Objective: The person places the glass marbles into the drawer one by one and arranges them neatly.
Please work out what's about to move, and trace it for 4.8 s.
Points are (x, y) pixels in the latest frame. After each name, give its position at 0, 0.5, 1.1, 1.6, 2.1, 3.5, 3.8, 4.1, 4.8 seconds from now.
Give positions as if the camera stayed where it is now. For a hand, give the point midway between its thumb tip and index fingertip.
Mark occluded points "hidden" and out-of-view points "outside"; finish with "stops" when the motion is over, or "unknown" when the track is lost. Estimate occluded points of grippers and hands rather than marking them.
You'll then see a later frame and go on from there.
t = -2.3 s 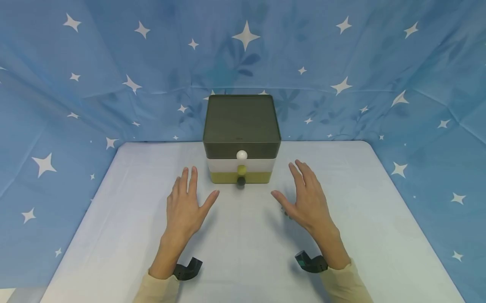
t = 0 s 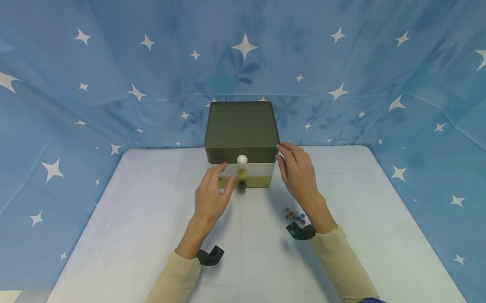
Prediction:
dark green drawer with white knob: (242, 155) (242, 155) (242, 155) (242, 155) (243, 155) (243, 161) (244, 164) (244, 167) (243, 170)
left hand: (233, 171) (240, 167) (246, 164) (248, 162) (247, 162) (248, 176) (249, 182) (249, 188) (247, 197)

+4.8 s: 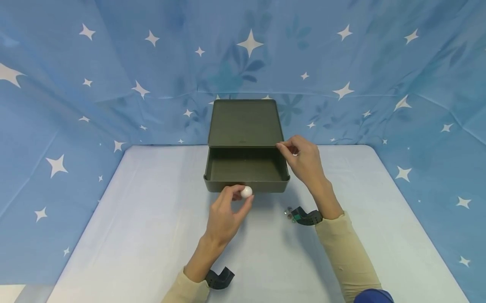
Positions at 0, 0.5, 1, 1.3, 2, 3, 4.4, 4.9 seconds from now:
left hand: (251, 196) (250, 197) (216, 184) (209, 179) stops
right hand: (284, 148) (284, 148) (284, 149) (284, 149) (290, 145) (301, 170) (293, 200) (293, 207)

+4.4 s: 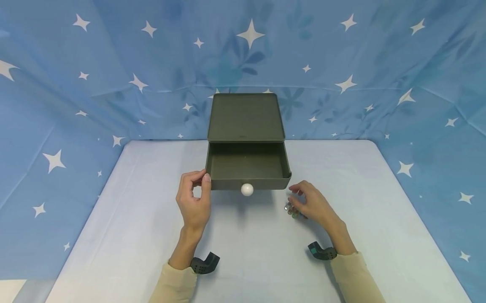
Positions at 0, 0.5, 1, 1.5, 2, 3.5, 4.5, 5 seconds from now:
dark glass marble: (290, 204) (290, 204) (289, 205) (287, 203) (289, 195) (296, 177) (288, 174) (288, 175)
right hand: (294, 195) (293, 203) (292, 208) (292, 204) (293, 198) (302, 178) (291, 175) (291, 176)

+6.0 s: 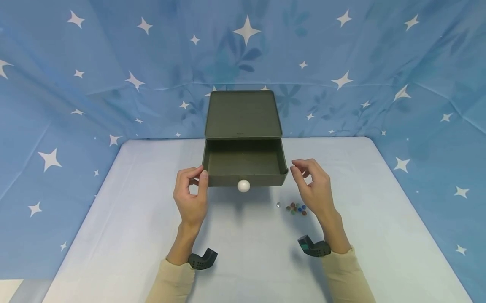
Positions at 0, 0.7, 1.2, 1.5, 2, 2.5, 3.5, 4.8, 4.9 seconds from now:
clear silvery glass marble: (278, 205) (278, 205) (278, 205) (278, 205) (278, 205) (278, 205) (277, 203) (279, 191) (280, 190)
right hand: (297, 166) (291, 174) (289, 180) (286, 186) (283, 192) (283, 198) (281, 205) (285, 195) (285, 194)

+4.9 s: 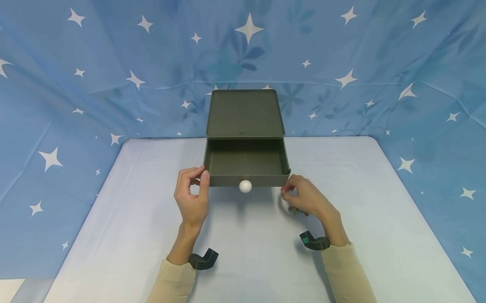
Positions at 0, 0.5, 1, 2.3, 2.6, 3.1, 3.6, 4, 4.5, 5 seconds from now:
clear silvery glass marble: (283, 190) (286, 185) (289, 179) (297, 168) (299, 167) (290, 168) (288, 170) hidden hidden hidden
right hand: (287, 195) (291, 188) (294, 182) (302, 171) (303, 169) (295, 172) stops

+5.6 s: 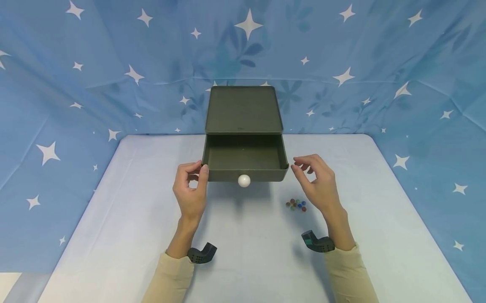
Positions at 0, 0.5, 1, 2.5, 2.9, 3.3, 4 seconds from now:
right hand: (298, 165) (296, 170) (296, 172) (296, 188) (296, 193) (296, 199) (296, 199)

